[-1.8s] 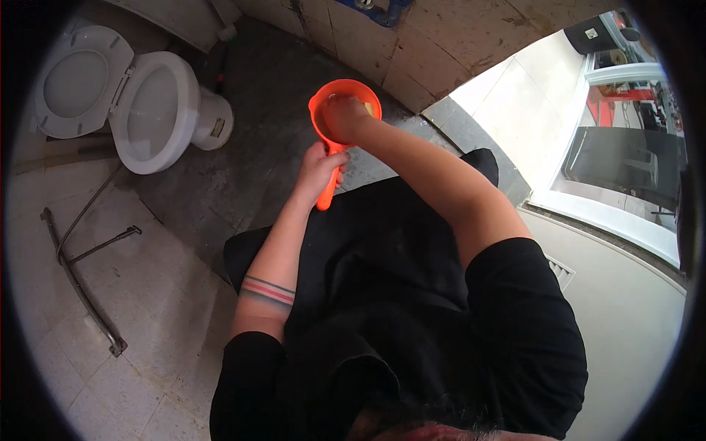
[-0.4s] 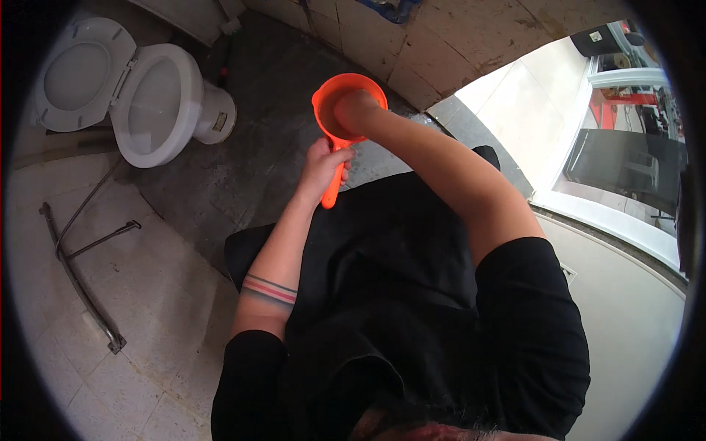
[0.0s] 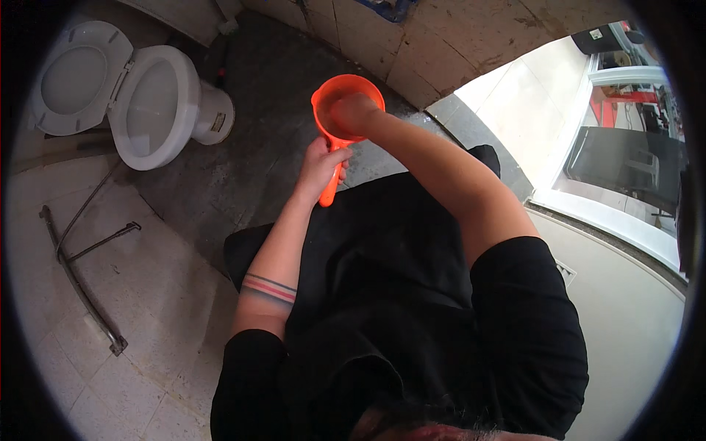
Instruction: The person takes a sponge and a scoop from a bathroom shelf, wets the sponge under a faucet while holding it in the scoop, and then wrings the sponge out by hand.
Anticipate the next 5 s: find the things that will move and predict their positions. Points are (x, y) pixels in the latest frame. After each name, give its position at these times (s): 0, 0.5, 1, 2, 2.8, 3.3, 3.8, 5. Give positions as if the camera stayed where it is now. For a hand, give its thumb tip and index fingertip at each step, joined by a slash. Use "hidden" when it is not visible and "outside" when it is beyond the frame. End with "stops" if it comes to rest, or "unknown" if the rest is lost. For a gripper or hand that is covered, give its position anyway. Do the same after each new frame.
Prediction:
orange plastic scoop: (345, 120) (350, 117) (331, 119) (325, 118) (327, 116) (292, 116) (132, 129) (350, 80)
yellow sponge: hidden (374, 98) (358, 93) (320, 85) (313, 97) (337, 49) (337, 63) outside
left hand: (350, 148)/(345, 144) (354, 144)/(349, 142) (340, 144)/(336, 144) (341, 137)/(337, 137) (340, 138)/(336, 136) (306, 135)/(304, 134) (136, 141)/(139, 142) (350, 105)/(356, 101)
right hand: (345, 122)/(344, 118) (352, 120)/(350, 115) (332, 124)/(328, 113) (306, 74)/(313, 69) (293, 72)/(293, 68) (348, 23)/(333, 26) (341, 44)/(325, 47) outside

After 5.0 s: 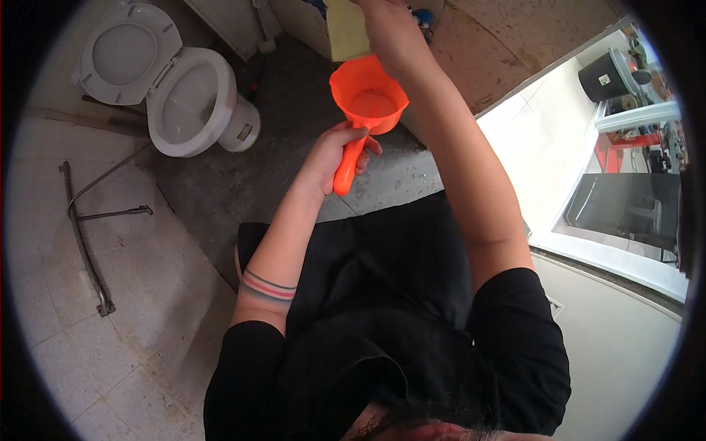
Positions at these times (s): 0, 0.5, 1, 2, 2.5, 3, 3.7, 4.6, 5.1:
orange plastic scoop: (366, 108) (366, 132) (362, 132) (362, 128) (365, 127) (354, 132) stops
yellow sponge: (347, 29) (369, 95) (392, 120) (370, 131) (377, 129) (365, 119) (357, 131) stops
left hand: (363, 128)/(369, 127) (364, 150)/(367, 149) (366, 157)/(365, 157) (362, 155)/(362, 156) (365, 156)/(365, 155) (355, 157)/(356, 157) stops
right hand: outside (371, 96)/(361, 70) (362, 131)/(363, 124) (353, 117)/(354, 115) (365, 107)/(362, 106) (365, 123)/(357, 106) (351, 143)/(357, 119) (346, 138)/(358, 141) (423, 46)/(432, 37)

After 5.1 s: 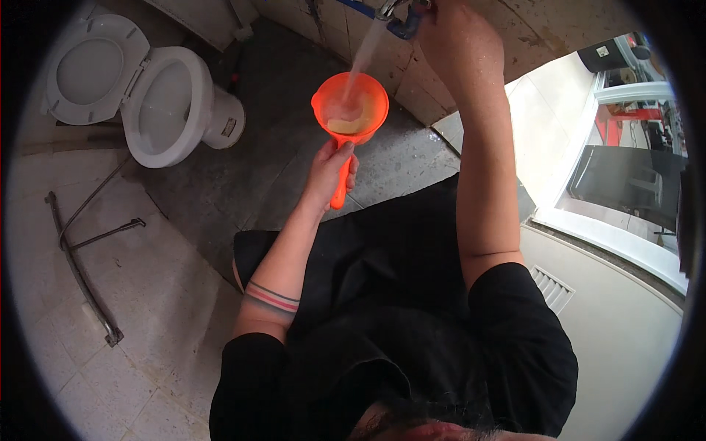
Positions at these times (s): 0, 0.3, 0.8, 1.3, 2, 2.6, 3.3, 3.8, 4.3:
orange plastic scoop: (349, 120) (348, 116) (349, 119) (331, 119) (332, 127) (337, 126) (321, 123) (329, 119) (336, 124)
yellow sponge: (353, 119) (353, 116) (344, 115) (330, 118) hidden hidden (319, 104) (341, 90) (338, 96)
chrome faucet handle: (413, 2) outside outside stops
left hand: (350, 142)/(352, 146) (351, 141)/(353, 146) (356, 149)/(355, 147) (338, 145)/(340, 145) (340, 146)/(341, 150) (344, 148)/(350, 148) (335, 143)/(332, 144) (343, 145)/(339, 146) (350, 146)/(349, 147)
right hand: (425, 20)/(434, 10) (373, 37)/(392, 20) (336, 128)/(348, 111) (320, 124)/(333, 120) (319, 126)/(324, 127) (335, 125)/(336, 123) (291, 95)/(313, 87) (330, 75)/(338, 66) (332, 72)/(328, 72)

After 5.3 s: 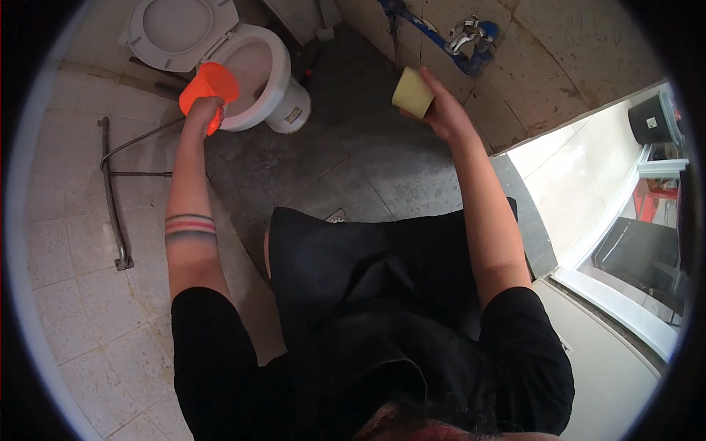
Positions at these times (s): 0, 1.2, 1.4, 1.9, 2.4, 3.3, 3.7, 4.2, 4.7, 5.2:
orange plastic scoop: (210, 93) (427, 120) (436, 118) (427, 120) (419, 123) (411, 125) (411, 126) (409, 127) stops
yellow sponge: (414, 93) (412, 57) (435, 69) (433, 109) (420, 120) (420, 121) (422, 121) (422, 123) stops
chrome faucet handle: (470, 29) (479, 29) (482, 28) (484, 33) (484, 33) (484, 33) (483, 34) (483, 37) stops
left hand: (222, 100)/(222, 104) (423, 140)/(430, 138) (430, 143)/(436, 140) (419, 156)/(424, 148) (411, 158)/(413, 155) (404, 151)/(407, 153) (409, 153)/(407, 157) (408, 157)/(405, 159) (408, 163)/(404, 159) (403, 165)/(401, 162)
right hand: (425, 66)/(408, 74) (408, 26)/(419, 24) (435, 41)/(435, 36) (420, 99)/(437, 87) (406, 122)/(418, 100) (441, 88)/(439, 85) (480, 64)/(477, 55) (485, 54)/(492, 42) stops

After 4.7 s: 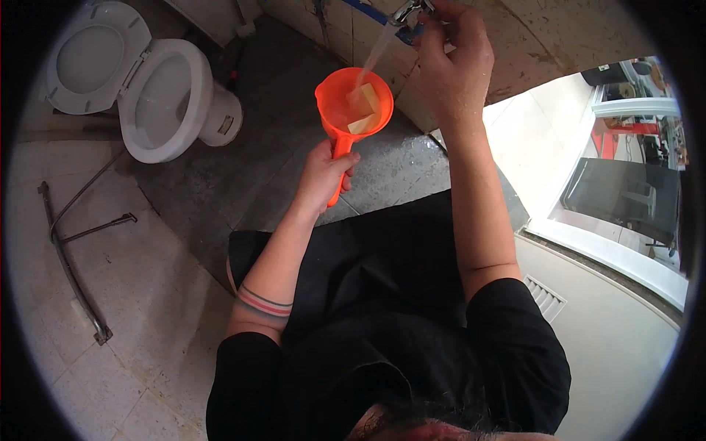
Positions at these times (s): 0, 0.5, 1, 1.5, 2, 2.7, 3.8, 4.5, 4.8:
orange plastic scoop: (352, 116) (350, 119) (350, 121) (350, 121) (350, 121) (340, 157) (350, 160) stops
yellow sponge: (364, 109) (362, 112) (361, 114) (362, 116) (363, 116) (346, 161) (345, 165) (304, 123) (277, 121)
chrome faucet handle: (426, 4) (426, 6) (423, 6) (419, 9) (404, 14) hidden hidden hidden (410, 16)
left hand: (358, 154)/(353, 150) (352, 157)/(349, 153) (349, 158)/(346, 156) (348, 160)/(345, 159) (348, 162)/(344, 158) (321, 180)/(319, 180) (357, 148)/(353, 150) (314, 139)/(312, 126) (279, 126)/(272, 104)
right hand: (438, 23)/(439, 10) (437, 22)/(440, 9) (432, 26)/(438, 10) (426, 33)/(431, 11) (414, 34)/(425, 11) (378, 91)/(370, 88) (380, 130)/(381, 125) (318, 122)/(312, 111) (292, 126)/(295, 121)

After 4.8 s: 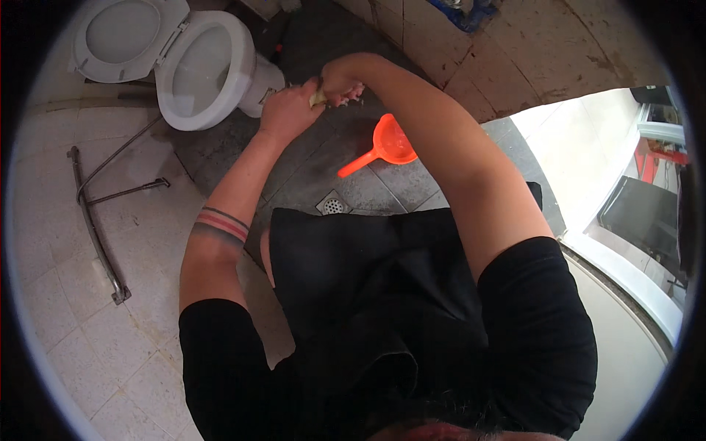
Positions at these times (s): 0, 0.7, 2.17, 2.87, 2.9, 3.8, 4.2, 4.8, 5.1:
yellow sponge: (318, 98) (292, 110) (284, 102) (291, 86) (290, 87) (354, 107) (395, 133) (386, 138) (395, 147)
left hand: (319, 103)/(313, 81) (309, 99)/(307, 106) (280, 71)/(304, 87) (283, 90)/(279, 86) (281, 90)/(278, 86) (360, 108)/(352, 93) (392, 136)/(398, 123) (394, 142)/(397, 138) (392, 147)/(397, 141)
right hand: (333, 104)/(336, 99) (307, 90)/(300, 82) (293, 74)/(283, 65) (299, 97)/(309, 91) (296, 99)/(307, 92) (379, 100)/(366, 84) (416, 83)/(407, 74) (421, 99)/(415, 88) (419, 98)/(418, 89)

